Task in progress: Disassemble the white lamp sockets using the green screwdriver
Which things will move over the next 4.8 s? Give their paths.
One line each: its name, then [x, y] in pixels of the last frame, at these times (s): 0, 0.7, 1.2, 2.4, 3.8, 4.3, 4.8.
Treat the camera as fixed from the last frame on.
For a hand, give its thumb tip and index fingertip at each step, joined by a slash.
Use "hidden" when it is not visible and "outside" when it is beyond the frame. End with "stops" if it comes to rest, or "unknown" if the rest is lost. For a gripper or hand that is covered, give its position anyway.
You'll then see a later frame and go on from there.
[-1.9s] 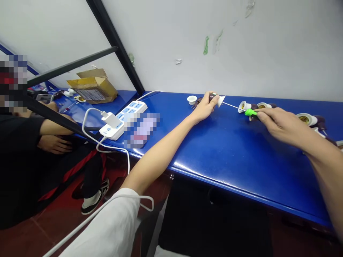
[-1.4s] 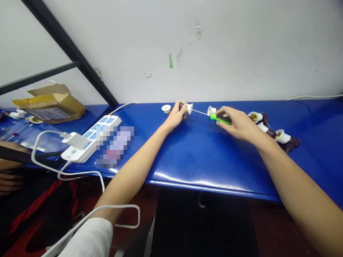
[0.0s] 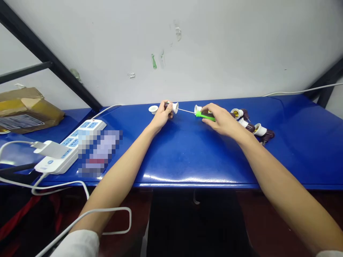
green and black screwdriver: [198, 114] [197, 114] [197, 115] [197, 114] [192, 113] stops
left hand: [175, 102]/[171, 105] [175, 102]/[171, 106] [173, 102]/[171, 105] [173, 102]/[170, 105] [165, 98]/[165, 106] [165, 100]/[166, 107] [168, 102]/[167, 107]
right hand: [202, 119]/[199, 115] [202, 118]/[198, 116] [201, 118]/[198, 118] [201, 120]/[197, 114] [196, 117]/[189, 113] stops

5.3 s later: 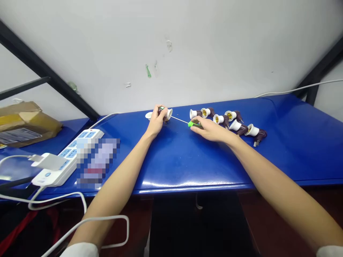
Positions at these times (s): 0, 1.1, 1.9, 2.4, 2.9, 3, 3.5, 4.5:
green and black screwdriver: [191, 124] [191, 122] [194, 126] [194, 124] [191, 117] [190, 118] [190, 119] [195, 129]
white and brown lamp socket: [166, 113] [168, 113] [162, 111] [162, 111] [162, 112] [163, 113] [167, 115] [173, 121]
left hand: [169, 108]/[165, 110] [170, 108]/[167, 110] [162, 103]/[160, 109] [162, 102]/[160, 109] [162, 106]/[162, 112] [163, 107]/[163, 112] [167, 109]/[167, 114] [174, 115]/[172, 117]
right hand: [191, 127]/[190, 127] [193, 126]/[188, 119] [195, 129]/[192, 126] [196, 125]/[192, 123] [193, 118]/[190, 117] [193, 119]/[189, 119] [191, 121]/[187, 121] [194, 128]/[199, 136]

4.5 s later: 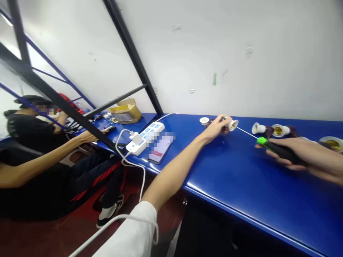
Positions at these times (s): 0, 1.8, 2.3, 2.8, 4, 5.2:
green and black screwdriver: [262, 141] hidden hidden [265, 135] [259, 130] [259, 133]
white and brown lamp socket: [231, 124] [232, 125] [232, 124] [231, 122] [228, 117] [229, 118]
left hand: [235, 118]/[230, 121] [235, 121]/[231, 122] [236, 120]/[231, 121] [234, 116]/[230, 119] [229, 112]/[227, 116] [230, 113]/[227, 117]

